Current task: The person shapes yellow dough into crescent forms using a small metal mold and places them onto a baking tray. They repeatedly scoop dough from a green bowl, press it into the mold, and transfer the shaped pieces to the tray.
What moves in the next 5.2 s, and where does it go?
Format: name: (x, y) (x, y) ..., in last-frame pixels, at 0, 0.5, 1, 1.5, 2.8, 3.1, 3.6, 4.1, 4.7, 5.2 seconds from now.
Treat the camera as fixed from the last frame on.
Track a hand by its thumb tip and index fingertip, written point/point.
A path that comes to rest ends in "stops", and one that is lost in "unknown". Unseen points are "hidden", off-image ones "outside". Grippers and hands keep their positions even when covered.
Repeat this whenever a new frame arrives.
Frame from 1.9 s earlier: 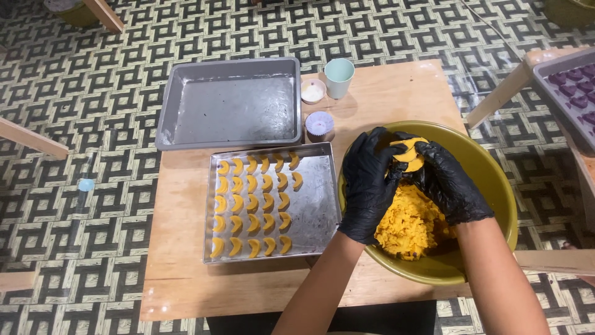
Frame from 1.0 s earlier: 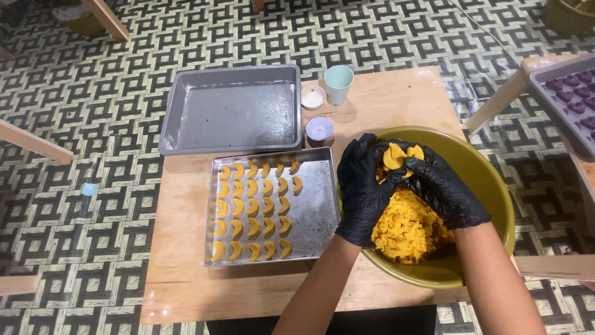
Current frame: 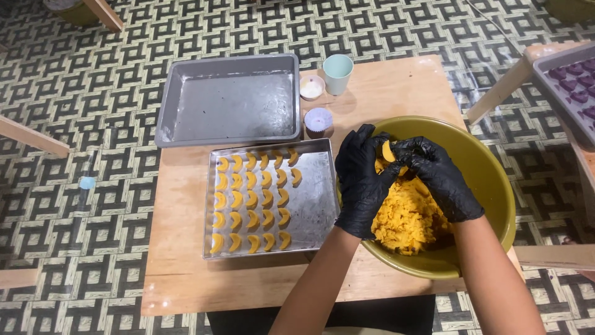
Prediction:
small metal crescent mold: (388, 152) (391, 152) (392, 151) (400, 161) (391, 151) (393, 152) (401, 155) stops
yellow dough crescent: (388, 152) (391, 153) (392, 150) (400, 161) (390, 151) (393, 153) (402, 156) stops
left hand: (404, 164)/(378, 130) (400, 158)/(383, 134) (402, 165)/(393, 138) (408, 170)/(398, 144) (398, 159)/(382, 134) (398, 161)/(382, 141) (406, 165)/(394, 138) stops

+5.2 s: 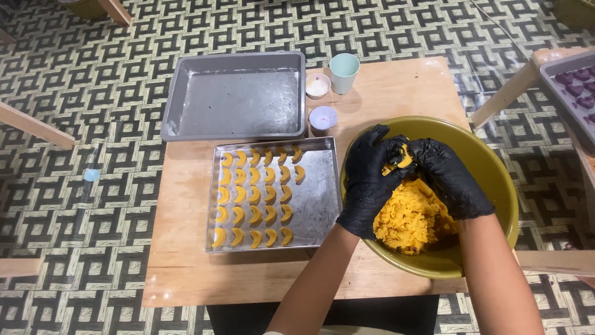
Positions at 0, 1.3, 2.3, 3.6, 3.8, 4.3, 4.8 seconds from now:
right hand: (408, 145)/(404, 146) (402, 160)/(400, 142) (405, 153)/(399, 142) (406, 151)/(399, 143) (401, 156)/(397, 147) (403, 157)/(398, 144) (395, 163)/(392, 145)

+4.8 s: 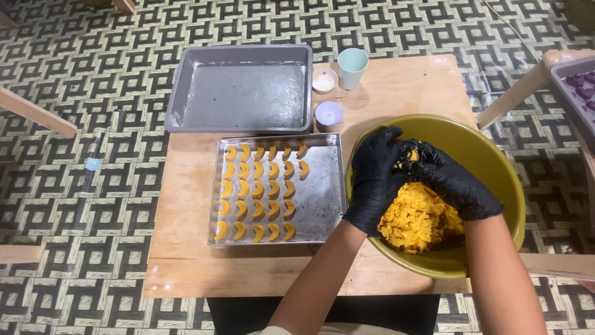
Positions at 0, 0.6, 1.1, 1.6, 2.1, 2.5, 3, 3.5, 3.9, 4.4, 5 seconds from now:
small metal crescent mold: (410, 156) (410, 155) (412, 155) (410, 156) (406, 153) (404, 150) (383, 146) (258, 207) (174, 247) (180, 255) (184, 252)
yellow dough crescent: (413, 155) (412, 153) (413, 154) (410, 155) (404, 156) (403, 153) (414, 146) (437, 133) (327, 185) (308, 189) (301, 196)
left hand: (411, 169)/(411, 139) (413, 165)/(414, 139) (414, 168)/(416, 141) (412, 167)/(416, 139) (411, 164)/(411, 134) (413, 158)/(408, 132) (402, 145)/(386, 122) (277, 182)/(262, 173) (188, 242)/(171, 234) (192, 246)/(173, 242) (200, 246)/(181, 239)
right hand: (403, 161)/(400, 143) (408, 160)/(402, 143) (410, 158)/(406, 145) (408, 161)/(402, 145) (416, 157)/(409, 147) (414, 151)/(407, 142) (407, 150)/(407, 143) (440, 148)/(439, 132) (327, 194)/(321, 173) (309, 188)/(308, 180) (288, 192)/(298, 173)

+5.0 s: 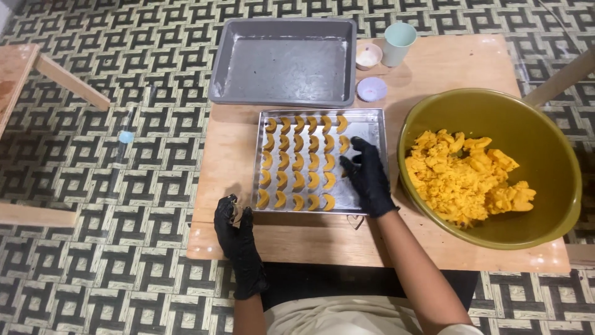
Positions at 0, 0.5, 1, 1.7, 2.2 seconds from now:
small metal crescent mold: (235, 212) (297, 186) (463, 110) (459, 113) (464, 105)
left hand: (250, 208)/(232, 200) (311, 186)/(300, 171) (485, 119)/(473, 95) (478, 119)/(468, 97) (476, 114)/(473, 92)
right hand: (338, 160)/(349, 142) (470, 139)/(483, 107) (426, 148)/(421, 126) (423, 165)/(411, 159) (450, 148)/(444, 137)

